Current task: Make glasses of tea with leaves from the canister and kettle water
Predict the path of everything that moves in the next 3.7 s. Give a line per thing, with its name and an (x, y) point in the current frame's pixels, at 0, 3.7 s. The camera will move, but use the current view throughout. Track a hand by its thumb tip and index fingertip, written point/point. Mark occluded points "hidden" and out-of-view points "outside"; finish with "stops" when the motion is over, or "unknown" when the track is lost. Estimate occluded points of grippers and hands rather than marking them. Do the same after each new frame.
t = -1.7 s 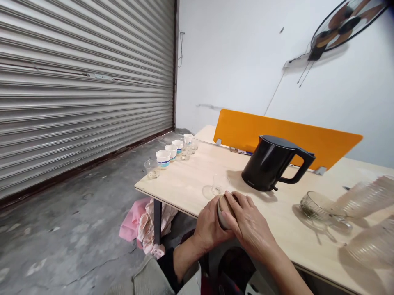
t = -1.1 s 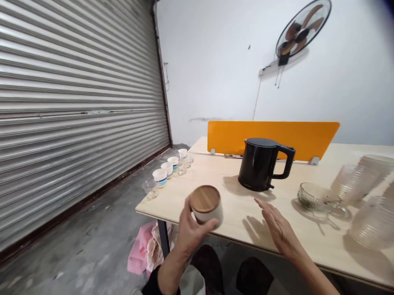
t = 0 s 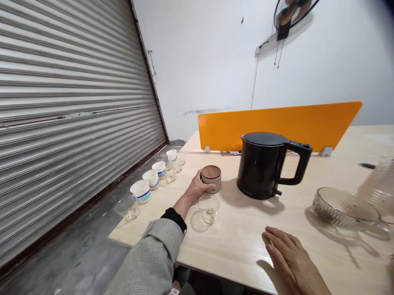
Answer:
black electric kettle: (262, 166) (280, 243)
left hand: (217, 187)/(209, 170) (244, 259)/(240, 220)
right hand: (264, 254)/(259, 238) (228, 157)/(252, 168)

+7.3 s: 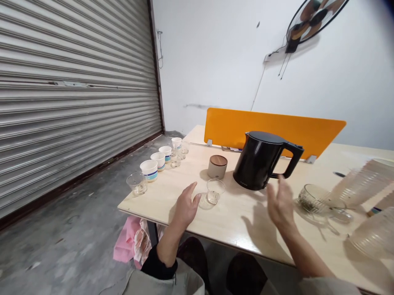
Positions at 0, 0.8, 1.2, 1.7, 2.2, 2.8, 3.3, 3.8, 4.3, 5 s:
left hand: (199, 194)/(197, 183) (204, 205)/(210, 195) (202, 204)/(204, 190) stops

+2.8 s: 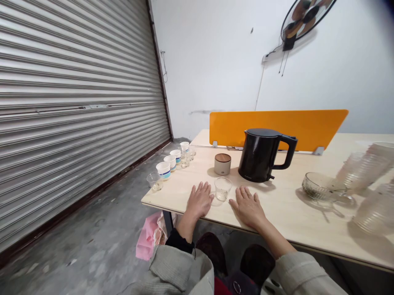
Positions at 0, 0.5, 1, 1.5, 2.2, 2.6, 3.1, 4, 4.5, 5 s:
small metal spoon: (333, 191) (333, 191) (333, 191) (333, 191) (333, 191) (333, 191) (333, 191) (333, 191) (325, 185) (314, 177)

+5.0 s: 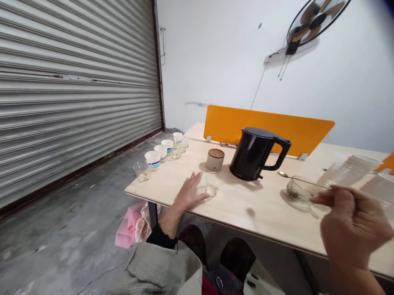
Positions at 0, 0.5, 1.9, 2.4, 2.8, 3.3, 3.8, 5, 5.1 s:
small metal spoon: (305, 181) (216, 181) hidden (315, 189) (316, 190) stops
left hand: (209, 194)/(203, 173) (219, 192)/(211, 172) (212, 191)/(205, 170) (213, 191)/(208, 174) (213, 192)/(207, 174) (205, 180)/(198, 168) (198, 186)/(201, 178) stops
right hand: (341, 192)/(330, 187) (221, 170)/(221, 178) unknown

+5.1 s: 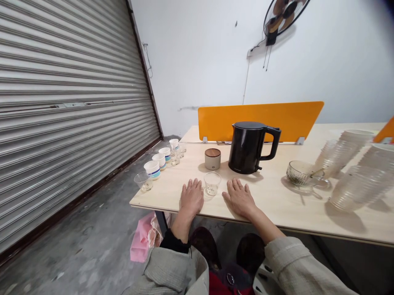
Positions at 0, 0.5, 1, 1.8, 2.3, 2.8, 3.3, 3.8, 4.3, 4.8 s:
clear plastic cup: (212, 184) (212, 184) (212, 184) (212, 184) (212, 184) (212, 184) (212, 184) (212, 184) (209, 181) (179, 165)

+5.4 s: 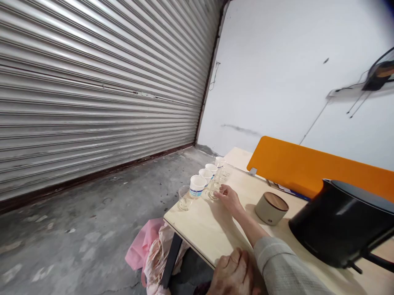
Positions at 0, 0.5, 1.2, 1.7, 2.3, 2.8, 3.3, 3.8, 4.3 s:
left hand: (261, 290)/(252, 259) (261, 288)/(253, 259) (256, 286)/(253, 262) (253, 291)/(254, 270) (253, 294)/(254, 271) (253, 294)/(255, 273) (252, 293)/(255, 272) (253, 291)/(254, 271) (253, 285)/(255, 269)
right hand: (215, 191)/(219, 190) (213, 191)/(217, 188) (226, 204)/(230, 194) outside unknown

